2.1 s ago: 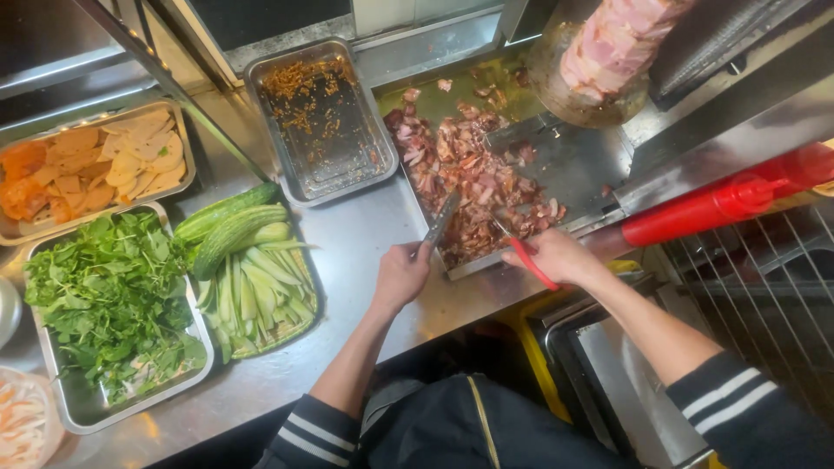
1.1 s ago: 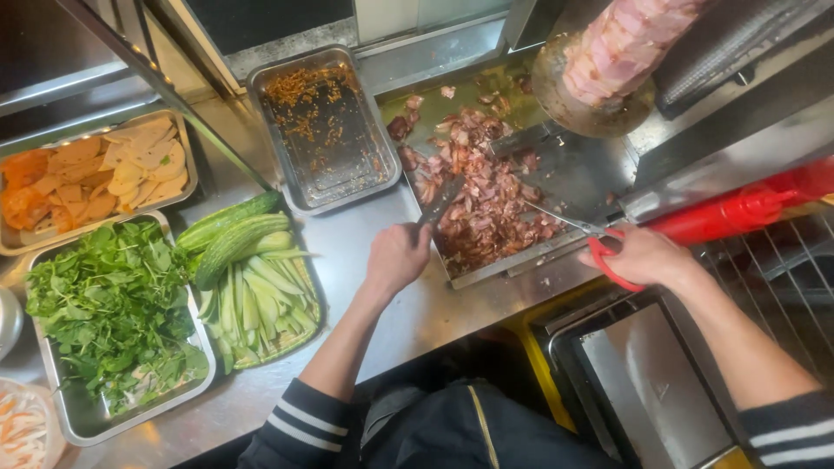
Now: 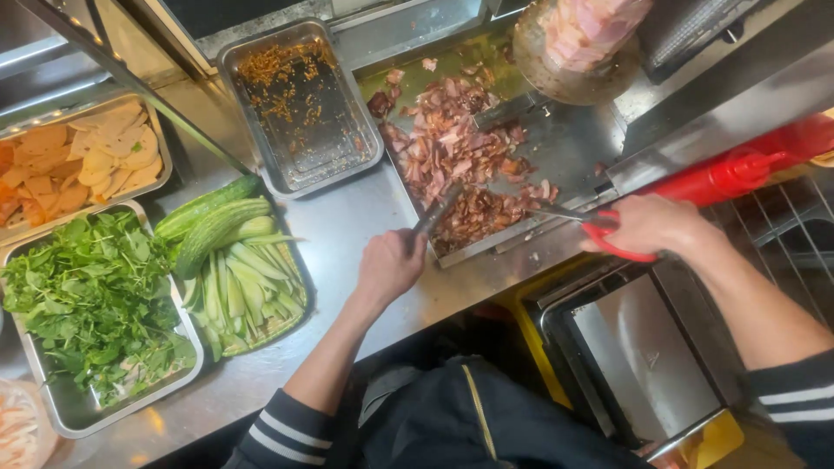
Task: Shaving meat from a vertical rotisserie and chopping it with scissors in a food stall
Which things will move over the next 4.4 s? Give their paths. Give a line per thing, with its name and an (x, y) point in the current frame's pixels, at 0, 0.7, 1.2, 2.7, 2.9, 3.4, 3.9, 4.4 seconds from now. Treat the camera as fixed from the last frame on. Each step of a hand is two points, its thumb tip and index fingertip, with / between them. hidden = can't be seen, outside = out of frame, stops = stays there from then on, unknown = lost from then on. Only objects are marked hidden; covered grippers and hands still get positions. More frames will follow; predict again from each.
red-handled scissors: (593, 224) (564, 223) (542, 217) (495, 207) (513, 222) (477, 215) (514, 247) (548, 247)
metal tongs: (433, 216) (419, 200) (424, 194) (430, 192) (418, 189) (412, 202) (426, 202) (407, 207)
left hand: (423, 233)/(410, 260) (411, 220)/(410, 223) (416, 217)/(413, 223) (426, 212)/(423, 213) (408, 214)/(409, 214) (408, 222)/(410, 223) (417, 225)/(415, 229) (405, 232)/(400, 235)
right hand: (575, 244)/(627, 245) (544, 250)/(574, 230) (523, 230)/(555, 241) (478, 215)/(492, 234) (501, 236)/(518, 255) (464, 214)/(472, 239) (499, 246)/(503, 268) (528, 267)/(555, 272)

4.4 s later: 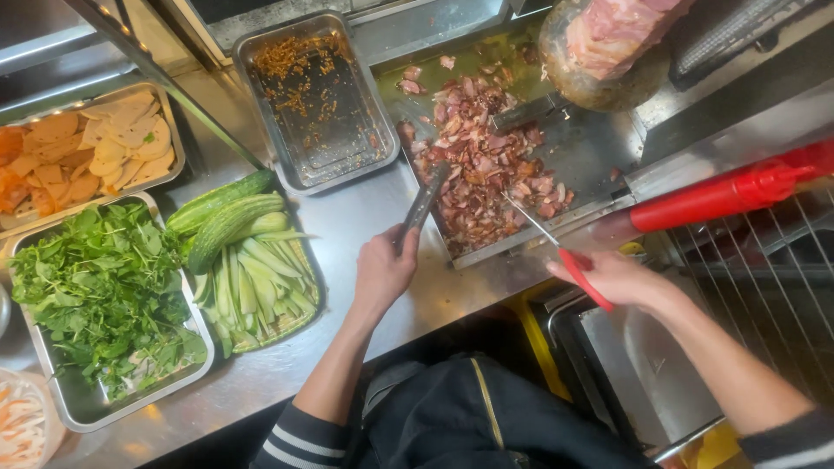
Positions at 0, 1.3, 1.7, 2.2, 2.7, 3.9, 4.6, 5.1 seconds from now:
red-handled scissors: (562, 251) (558, 229) (521, 252) (513, 258) (491, 230) (539, 223) (539, 191) (571, 210)
metal tongs: (421, 206) (424, 205) (422, 208) (412, 198) (404, 206) (470, 190) (451, 198) (433, 178)
left hand: (419, 232)/(412, 234) (419, 229)/(412, 230) (415, 233)/(414, 235) (401, 223)/(409, 231) (393, 230)/(405, 240) (457, 208)/(462, 234) (437, 211)/(438, 231) (414, 199)/(424, 216)
right hand: (542, 271)/(567, 276) (542, 256)/(568, 259) (517, 256)/(523, 283) (504, 263)/(508, 286) (474, 248)/(505, 262) (527, 220)/(529, 245) (521, 203)/(546, 218) (556, 219)/(574, 230)

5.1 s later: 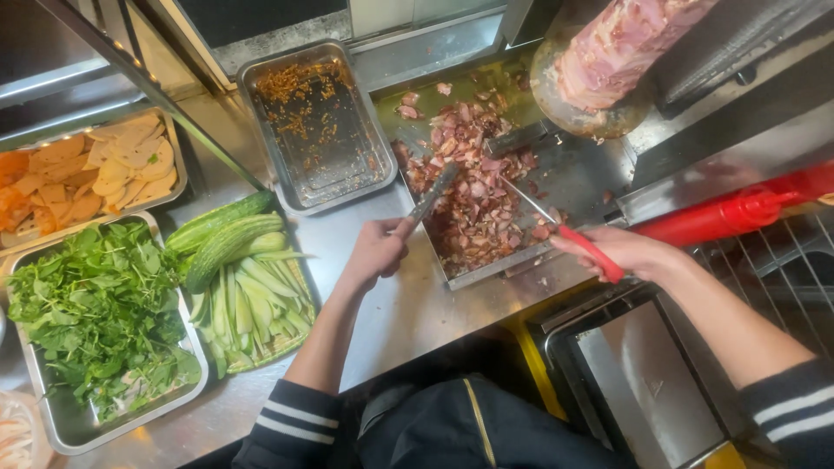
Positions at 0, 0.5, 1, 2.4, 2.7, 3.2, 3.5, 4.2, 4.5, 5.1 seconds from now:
red-handled scissors: (564, 231) (522, 210) (518, 201) (498, 265) (524, 271) (496, 221) (535, 238) (460, 188) (518, 210) (451, 188)
metal tongs: (429, 199) (437, 178) (443, 176) (429, 229) (420, 208) (416, 188) (445, 215) (412, 216) (410, 211) (401, 220)
left hand: (410, 220)/(419, 236) (439, 195)/(432, 202) (445, 190)/(436, 204) (420, 249)/(420, 249) (414, 232)/(410, 230) (422, 200)/(419, 215) (439, 234)/(433, 251) (408, 239)/(404, 247) (405, 234)/(411, 248) (394, 249)/(404, 261)
right hand: (549, 240)/(567, 251) (509, 230)/(533, 244) (500, 219)/(526, 236) (485, 262)/(489, 288) (507, 281)/(518, 300) (477, 223)/(490, 243) (511, 246)/(527, 266) (442, 212)/(469, 211) (500, 239)/(524, 240) (444, 202)/(466, 207)

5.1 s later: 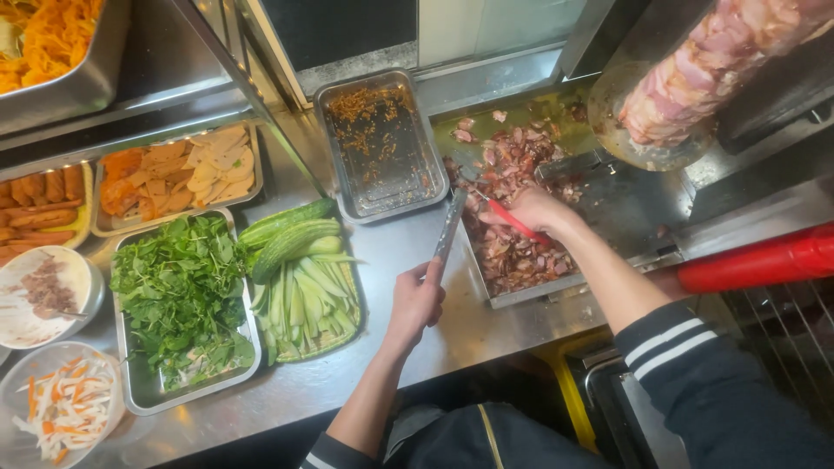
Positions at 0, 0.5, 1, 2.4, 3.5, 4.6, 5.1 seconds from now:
red-handled scissors: (498, 208) (512, 211) (494, 203) (559, 266) (581, 270) (588, 281) (579, 272)
metal tongs: (447, 233) (437, 228) (431, 227) (495, 252) (487, 209) (503, 264) (494, 264)
left hand: (438, 260)/(446, 274) (429, 253)/(441, 271) (424, 253)/(435, 272) (483, 270)/(491, 287) (486, 231)/(474, 243) (492, 276)/(494, 300) (486, 268)/(486, 289)
right hand: (490, 222)/(511, 228) (507, 223)/(523, 239) (477, 206)/(492, 223) (542, 273)/(550, 290) (562, 293)/(579, 291) (578, 286)/(589, 304) (566, 283)/(580, 298)

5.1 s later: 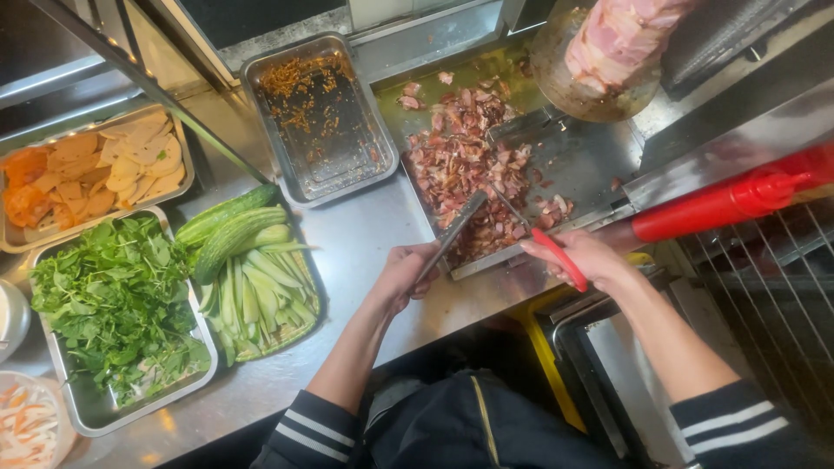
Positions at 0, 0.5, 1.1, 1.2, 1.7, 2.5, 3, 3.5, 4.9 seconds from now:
red-handled scissors: (536, 234) (531, 236) (526, 234) (519, 224) (520, 226) (513, 234) (539, 268) (520, 258) (534, 244)
metal tongs: (451, 236) (456, 245) (455, 208) (454, 210) (440, 211) (446, 120) (444, 163) (443, 209) (444, 230)
pile of chopped meat: (469, 175) (466, 174) (469, 174) (468, 171) (472, 173) (496, 187) (509, 196) (477, 176) (471, 174)
left hand: (443, 241)/(445, 262) (445, 254)/(444, 272) (445, 224)/(455, 235) (441, 228)/(451, 239) (425, 227)/(433, 240) (452, 139)/(438, 145) (502, 97)/(495, 107) (422, 224)/(418, 245) (439, 247)/(438, 263)
right hand: (523, 248)/(539, 260) (521, 246)/(527, 261) (517, 240)/(519, 259) (509, 227)/(510, 249) (504, 240)/(519, 251) (486, 249)/(515, 248) (518, 278)/(534, 274) (502, 263)/(509, 280) (519, 254)/(526, 263)

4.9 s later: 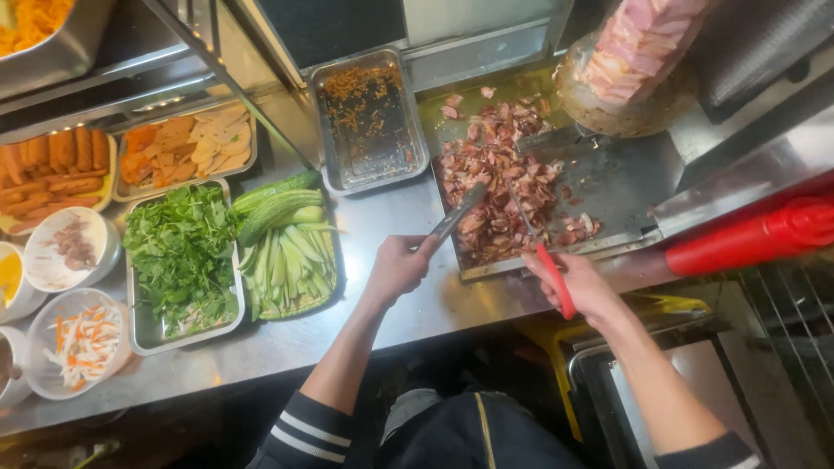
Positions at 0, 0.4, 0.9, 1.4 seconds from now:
red-handled scissors: (541, 250) (551, 225) (535, 234) (438, 260)
metal tongs: (450, 221) (483, 194) (466, 207) (358, 264)
left hand: (441, 236)/(441, 253) (483, 207)/(460, 222) (466, 226)/(452, 238) (369, 279)/(365, 278)
right hand: (523, 257)/(532, 268) (532, 237)/(553, 227) (519, 259)/(538, 240) (444, 252)/(443, 261)

